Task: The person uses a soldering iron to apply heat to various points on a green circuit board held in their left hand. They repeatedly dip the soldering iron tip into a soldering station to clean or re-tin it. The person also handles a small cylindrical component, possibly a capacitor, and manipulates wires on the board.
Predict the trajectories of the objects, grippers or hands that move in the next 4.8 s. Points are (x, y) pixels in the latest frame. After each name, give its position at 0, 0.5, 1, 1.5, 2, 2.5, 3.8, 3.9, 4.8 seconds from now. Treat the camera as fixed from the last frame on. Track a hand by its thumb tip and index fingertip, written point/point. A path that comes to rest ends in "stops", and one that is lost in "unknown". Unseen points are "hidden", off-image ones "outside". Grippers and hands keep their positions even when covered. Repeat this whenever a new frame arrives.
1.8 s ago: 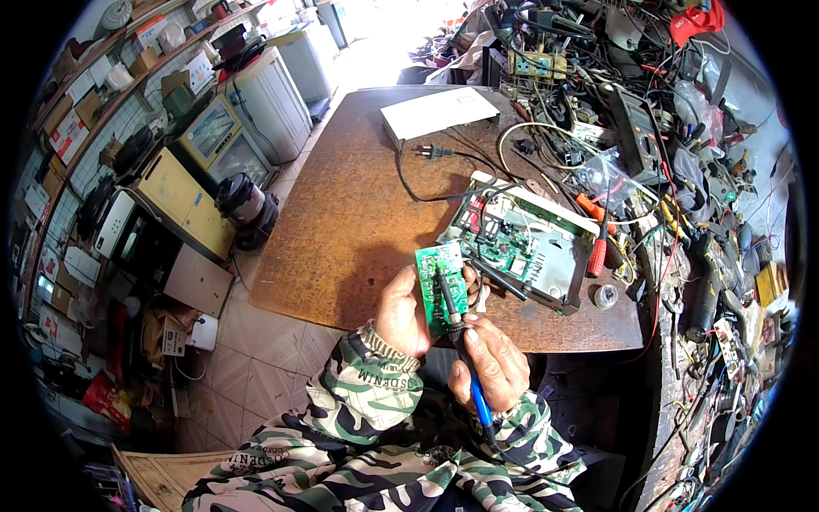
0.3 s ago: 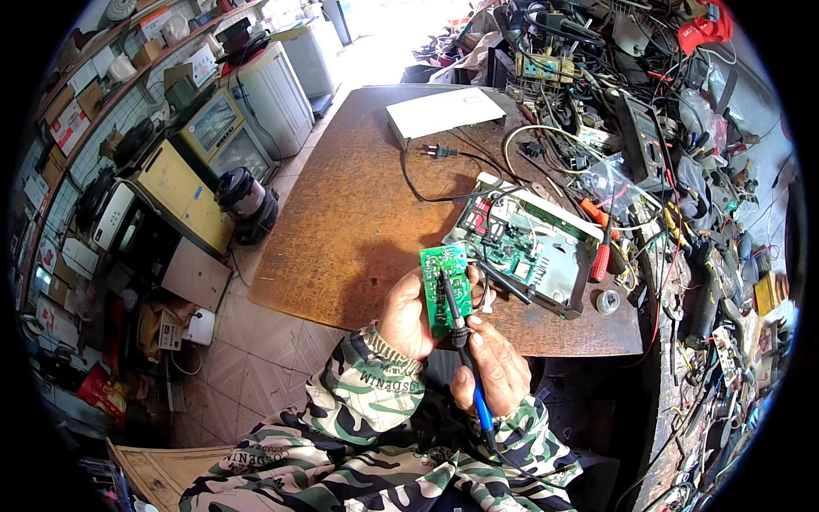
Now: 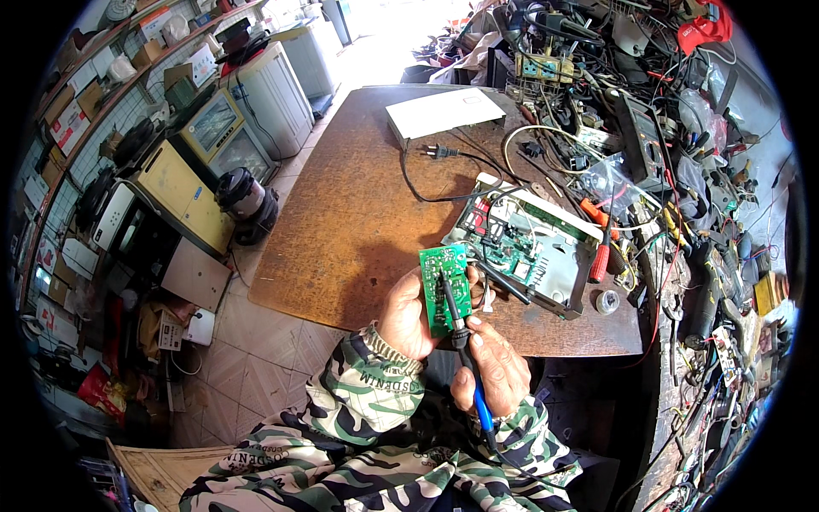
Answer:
blue-handled soldering iron: (467, 357) (465, 357) (464, 356) (466, 357) (465, 356) (464, 355) (467, 356) (468, 356) (511, 308)
left hand: (421, 260)/(463, 259) (422, 257)/(465, 257) (420, 258)/(462, 256) (421, 259)/(462, 257) (421, 257)/(463, 252) (422, 256)/(465, 253) (419, 256)/(464, 259) (420, 255)/(465, 256) (445, 255)/(462, 259)

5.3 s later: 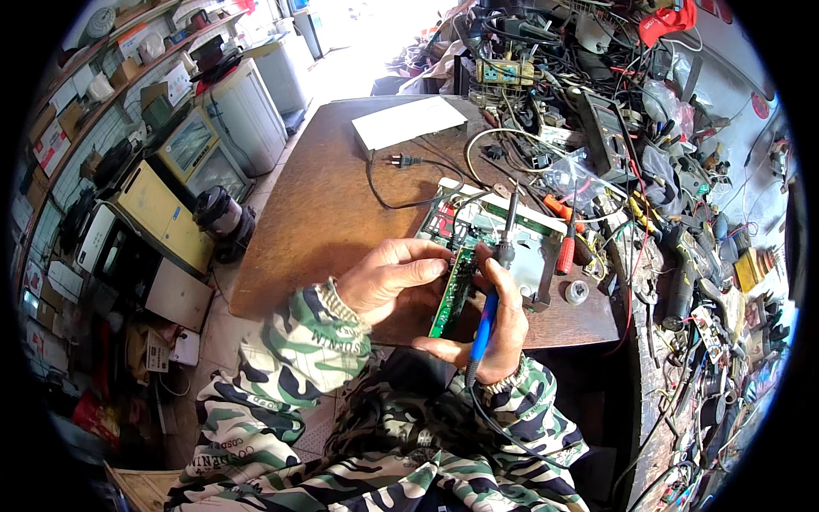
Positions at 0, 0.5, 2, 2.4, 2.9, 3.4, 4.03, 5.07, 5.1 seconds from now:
small green circuit board: (454, 292) (454, 292) (442, 286) (413, 286) (396, 278) stops
left hand: (436, 259)/(453, 264) (437, 259)/(457, 256) (436, 251)/(451, 257) (399, 246)/(435, 258) (385, 240)/(415, 254) (385, 239)/(416, 255) (384, 241)/(417, 259) (383, 241)/(414, 249) (383, 241)/(413, 248)
right hand: (417, 346)/(484, 259) (421, 345)/(488, 255) (426, 319)/(474, 266) (524, 307)/(506, 252) (503, 289)/(491, 280) (492, 286)/(485, 285) stops

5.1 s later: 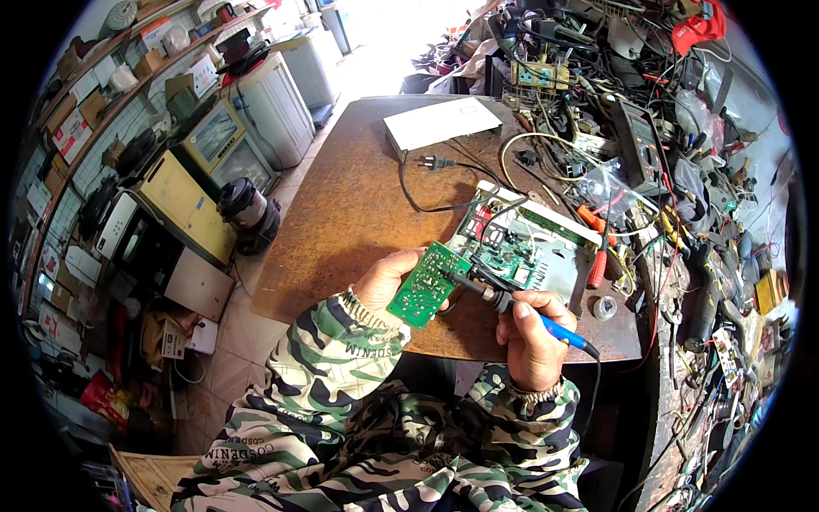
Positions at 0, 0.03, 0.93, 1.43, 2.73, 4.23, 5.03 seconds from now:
small green circuit board: (429, 284) (429, 284) (428, 285) (429, 285) (430, 286) (481, 312) (466, 296)
blue-handled soldering iron: (517, 310) (517, 310) (518, 313) (516, 313) (512, 314) (534, 306) (526, 316)
left hand: (414, 245)/(445, 255) (413, 245)/(444, 254) (410, 244)/(442, 257) (410, 243)/(446, 257) (413, 246)/(444, 261) (487, 291)/(490, 278) (446, 262)/(468, 258)
right hand: (521, 305)/(516, 296) (522, 305)/(516, 297) (520, 313)/(519, 299) (517, 310)/(515, 301) (512, 316)/(517, 302) (481, 324)/(530, 282) (517, 335)/(533, 286)

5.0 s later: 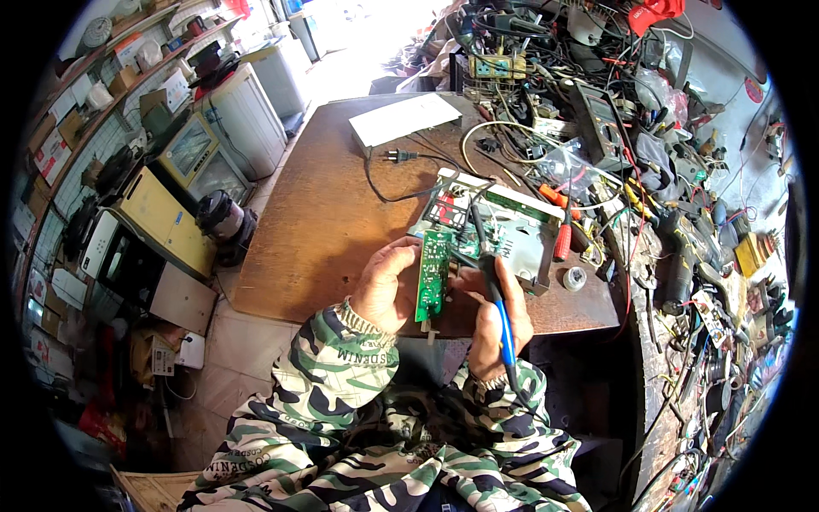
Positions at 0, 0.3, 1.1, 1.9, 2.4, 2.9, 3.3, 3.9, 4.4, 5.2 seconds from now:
small green circuit board: (434, 275) (413, 268) (404, 277) (405, 279) stops
blue-handled soldering iron: (494, 289) (495, 304) (483, 311) stops
left hand: (411, 244)/(432, 240) (376, 235)/(421, 236) (369, 238)/(424, 245) (380, 246)/(425, 249) (381, 246)/(424, 248) (381, 242)/(424, 247) (380, 241)/(421, 246) (379, 244)/(423, 247) (375, 244)/(422, 250) (384, 245)/(423, 250)
right hand: (485, 307)/(498, 261) (508, 327)/(493, 278) (480, 315)/(478, 293) (487, 312)/(484, 293) stops

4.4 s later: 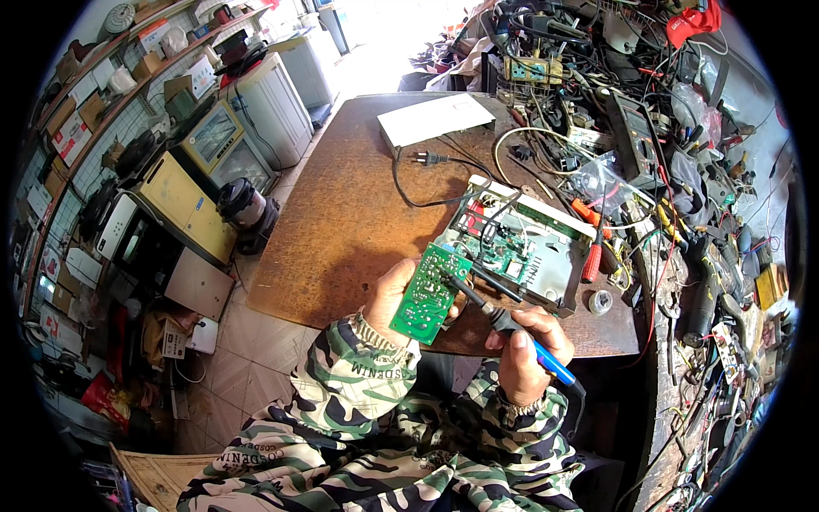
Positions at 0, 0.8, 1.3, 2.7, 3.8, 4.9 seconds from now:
small green circuit board: (431, 293) (431, 293) (431, 294) (430, 293) (431, 294) (391, 215)
left hand: (398, 252)/(448, 261) (407, 253)/(448, 260) (406, 252)/(451, 260) (404, 251)/(455, 261) (408, 251)/(451, 260) (392, 184)/(394, 192)
right hand: (513, 332)/(513, 316) (507, 333)/(510, 316) (508, 332)/(510, 316) (508, 337)/(510, 319) (511, 335)/(511, 317) (514, 327)/(525, 300)

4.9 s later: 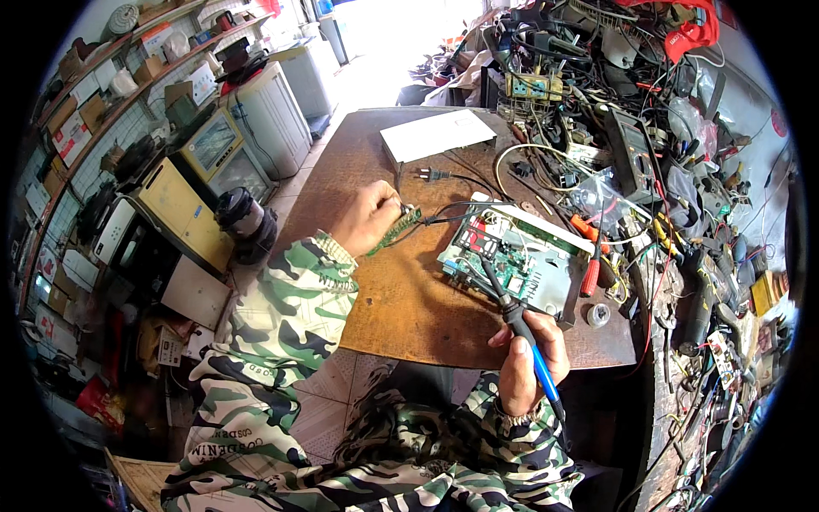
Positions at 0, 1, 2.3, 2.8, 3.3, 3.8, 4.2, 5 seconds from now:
small green circuit board: (394, 230) (394, 233) (401, 232) (400, 235) (401, 251) (398, 260) (406, 268) (411, 261)
blue-handled soldering iron: (523, 334) (518, 338) (514, 335) (505, 316) (439, 239) (445, 260) (444, 262) (520, 347)
left hand: (395, 200)/(397, 207) (370, 187)/(376, 192) (404, 216)/(405, 213) (392, 210)/(393, 206) (404, 225)/(413, 221) (387, 227)/(391, 228) (402, 245)/(396, 248) (406, 288)/(397, 243)
right hand: (516, 340)/(526, 314) (514, 347)/(523, 321) (511, 347)/(520, 321) (499, 331)/(514, 299) (435, 247)/(419, 217) (436, 267)/(425, 235) (439, 271)/(425, 239) (496, 344)/(511, 317)

